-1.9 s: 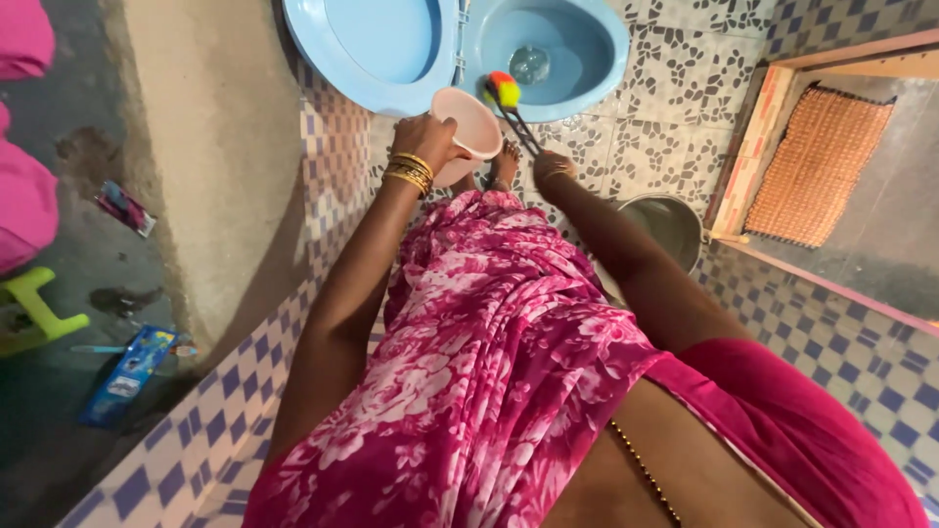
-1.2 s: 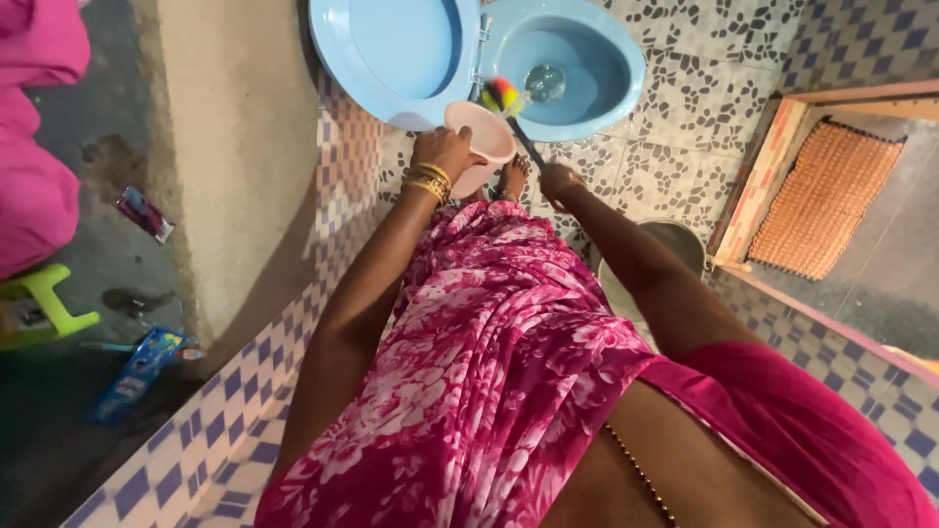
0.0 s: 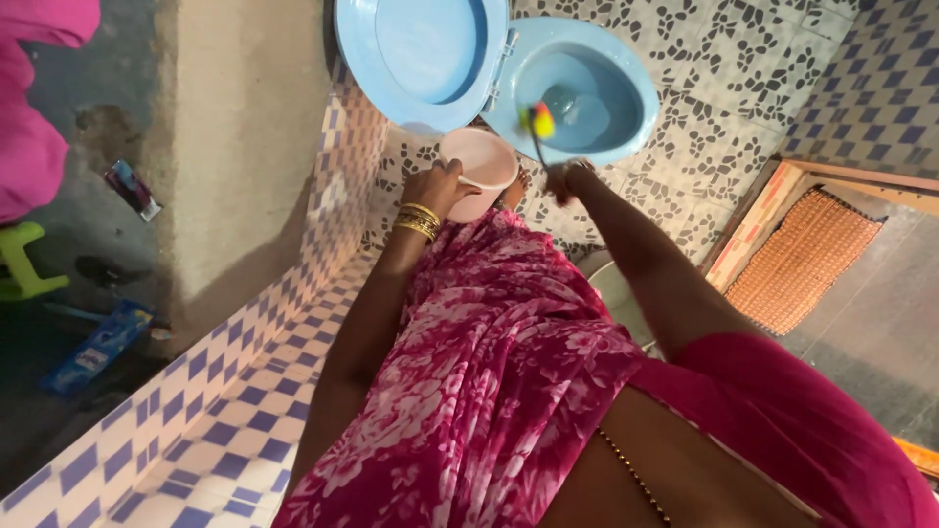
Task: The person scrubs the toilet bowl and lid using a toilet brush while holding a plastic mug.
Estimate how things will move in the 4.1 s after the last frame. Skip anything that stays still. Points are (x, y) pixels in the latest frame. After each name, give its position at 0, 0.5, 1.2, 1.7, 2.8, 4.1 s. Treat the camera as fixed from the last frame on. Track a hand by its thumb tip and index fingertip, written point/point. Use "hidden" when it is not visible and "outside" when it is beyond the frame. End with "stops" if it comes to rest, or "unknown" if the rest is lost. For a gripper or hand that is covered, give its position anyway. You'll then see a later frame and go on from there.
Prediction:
toilet brush with multicolored bristles: (538, 144) (566, 81) (597, 64) (582, 72) (615, 158) (567, 205)
right hand: (541, 183)/(556, 191) (548, 126)/(553, 134) (607, 55)/(599, 63) (589, 79)/(589, 76) (628, 214)/(631, 204) (555, 267)/(559, 261)

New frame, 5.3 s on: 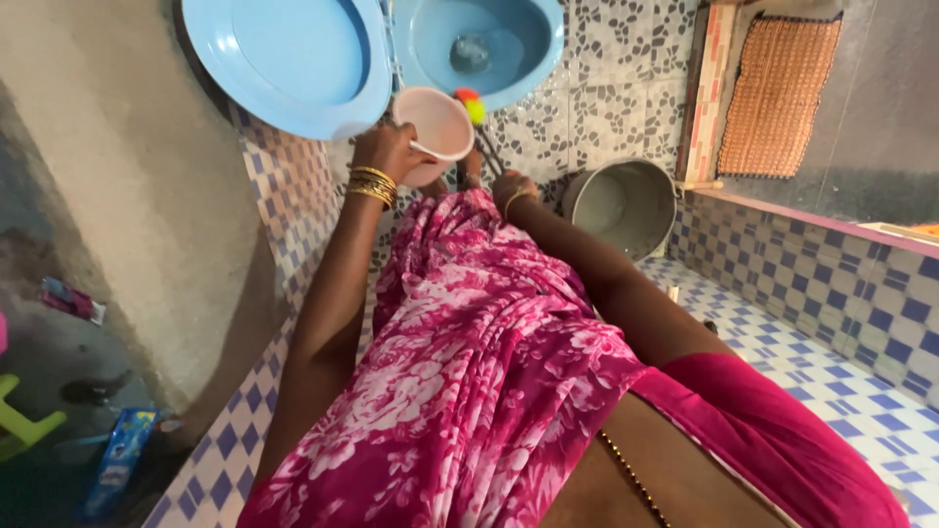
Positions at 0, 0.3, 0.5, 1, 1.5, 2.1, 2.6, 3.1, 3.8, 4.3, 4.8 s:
pale pink plastic mug: (431, 131) (437, 125) (437, 122) (434, 124) (438, 117) (430, 113) (432, 110) (433, 111) (425, 116) stops
toilet brush with multicolored bristles: (483, 136) (544, 115) (523, 124) (569, 94) (570, 51) (556, 6) outside outside outside outside outside
right hand: (507, 200)/(514, 184) (540, 183)/(549, 166) (529, 187)/(533, 176) (567, 144)/(573, 136) (548, 136)/(556, 121) (550, 92)/(564, 74) (539, 75)/(544, 68) (510, 75)/(516, 52) (518, 56)/(528, 38) (518, 67)/(528, 29) (535, 50)/(544, 39)

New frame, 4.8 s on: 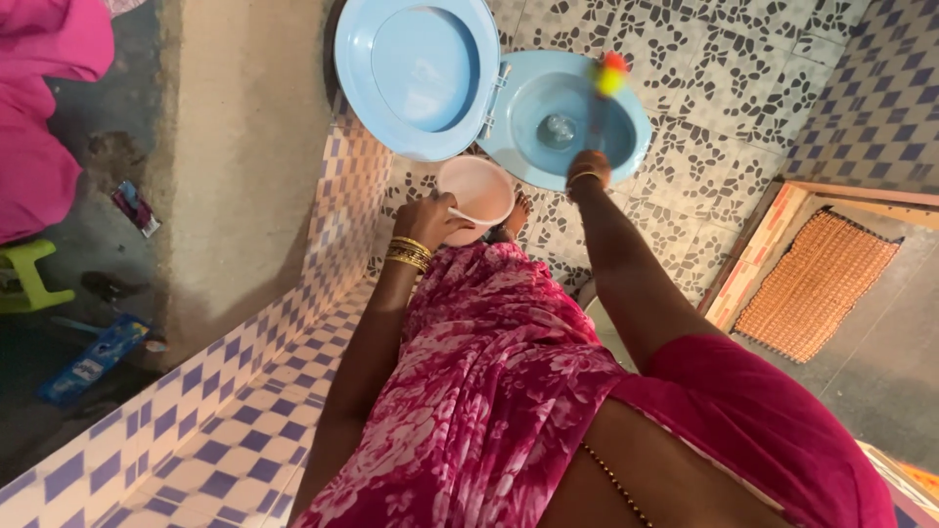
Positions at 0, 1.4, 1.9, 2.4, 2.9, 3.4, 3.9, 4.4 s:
pale pink plastic mug: (474, 197) (482, 195) (477, 195) (484, 200) (496, 194) (483, 195) stops
toilet brush with multicolored bristles: (602, 107) (576, 110) (589, 140) (592, 197) (599, 206) (544, 126) (628, 143) (633, 139)
left hand: (472, 226)/(451, 207) (473, 223)/(453, 207) (468, 223)/(449, 205) (474, 227)/(458, 205) (481, 220)/(470, 199) (471, 223)/(456, 205) stops
right hand: (577, 165)/(586, 159) (566, 174)/(577, 165) (565, 190)/(573, 189) (575, 259)/(584, 251) (583, 260)/(587, 254) (551, 183)/(554, 176) (585, 200)/(592, 196) (588, 193)/(600, 177)

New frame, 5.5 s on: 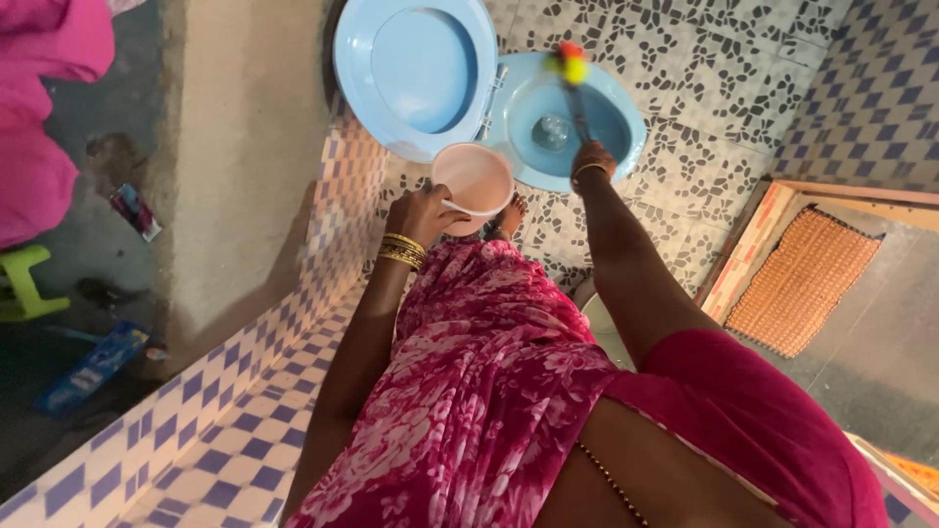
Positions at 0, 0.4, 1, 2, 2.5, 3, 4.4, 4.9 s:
toilet brush with multicolored bristles: (575, 97) (527, 99) (532, 109) (512, 138) (506, 128) (505, 134) (516, 164) (521, 115)
left hand: (467, 215)/(444, 200) (464, 216)/(440, 201) (465, 219)/(441, 205) (472, 211)/(448, 206) (482, 189)/(452, 179) (462, 222)/(437, 206) (462, 208)/(435, 194) (465, 210)/(437, 197)
right hand: (579, 160)/(589, 152) (551, 157)/(556, 146) (553, 171)/(557, 168) (520, 212)/(522, 204) (512, 209)/(518, 207) (498, 204)/(504, 203) (522, 227)/(522, 204) (543, 196)/(542, 185)

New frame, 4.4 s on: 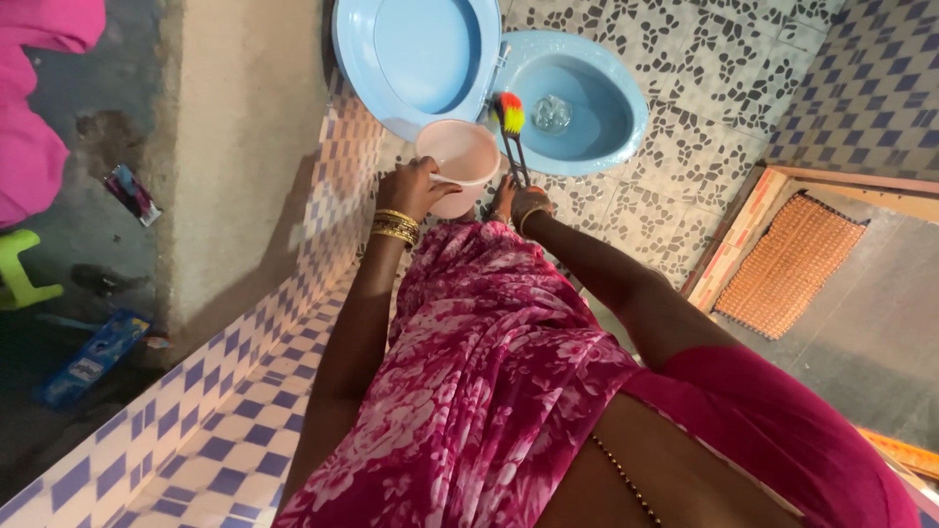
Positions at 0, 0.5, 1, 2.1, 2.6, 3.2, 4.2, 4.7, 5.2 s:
pale pink plastic mug: (456, 163) (460, 162) (462, 154) (467, 155) (469, 138) (447, 193) (454, 198) (444, 170) (379, 142)
toilet brush with multicolored bristles: (514, 144) (521, 93) (519, 69) (514, 87) (505, 86) (510, 78) (498, 142) (516, 117) (471, 85)
left hand: (460, 187)/(433, 171) (464, 188)/(435, 174) (465, 181)/(438, 167) (472, 175)/(444, 163) (480, 135)/(450, 131) (453, 211)/(427, 200) (462, 206)/(434, 196) (437, 147)/(408, 150) (387, 159)/(358, 148)
right hand: (516, 209)/(518, 185) (539, 177)/(539, 166) (531, 158)/(533, 151) (514, 188)/(517, 175) (502, 203)/(502, 191) (509, 165)/(514, 160) (505, 201)/(512, 202) (513, 167)/(520, 182) (479, 138)/(497, 147)

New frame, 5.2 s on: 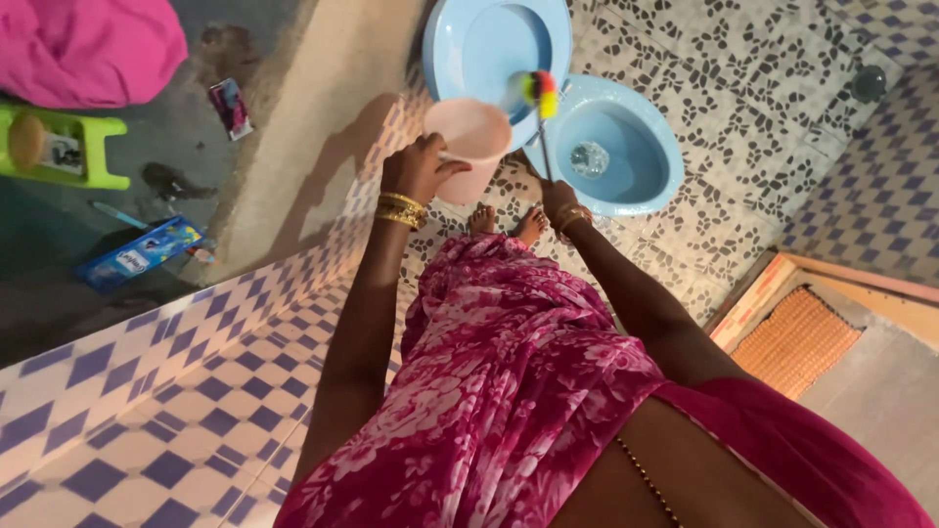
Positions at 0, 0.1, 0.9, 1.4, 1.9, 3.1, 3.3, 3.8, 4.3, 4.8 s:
pale pink plastic mug: (467, 147) (447, 152) (479, 39) (480, 25) (502, 28) (497, 5) outside outside outside outside
toilet brush with multicolored bristles: (541, 129) (556, 95) (541, 59) (537, 78) (513, 95) (519, 80) (505, 82) (535, 49) (556, 75) (551, 75)
left hand: (471, 162)/(444, 148) (452, 163)/(425, 149) outside/(426, 24) outside/(424, 12) outside/(440, 12) outside outside outside outside outside
right hand: (538, 176)/(549, 189) (550, 163)/(561, 176) (531, 118)/(542, 124) (539, 118)/(548, 112) (522, 130)/(535, 117) (534, 127)/(544, 125) (527, 144)/(538, 132) (540, 133)/(545, 125) (548, 145)/(551, 143) (542, 142)/(549, 134)

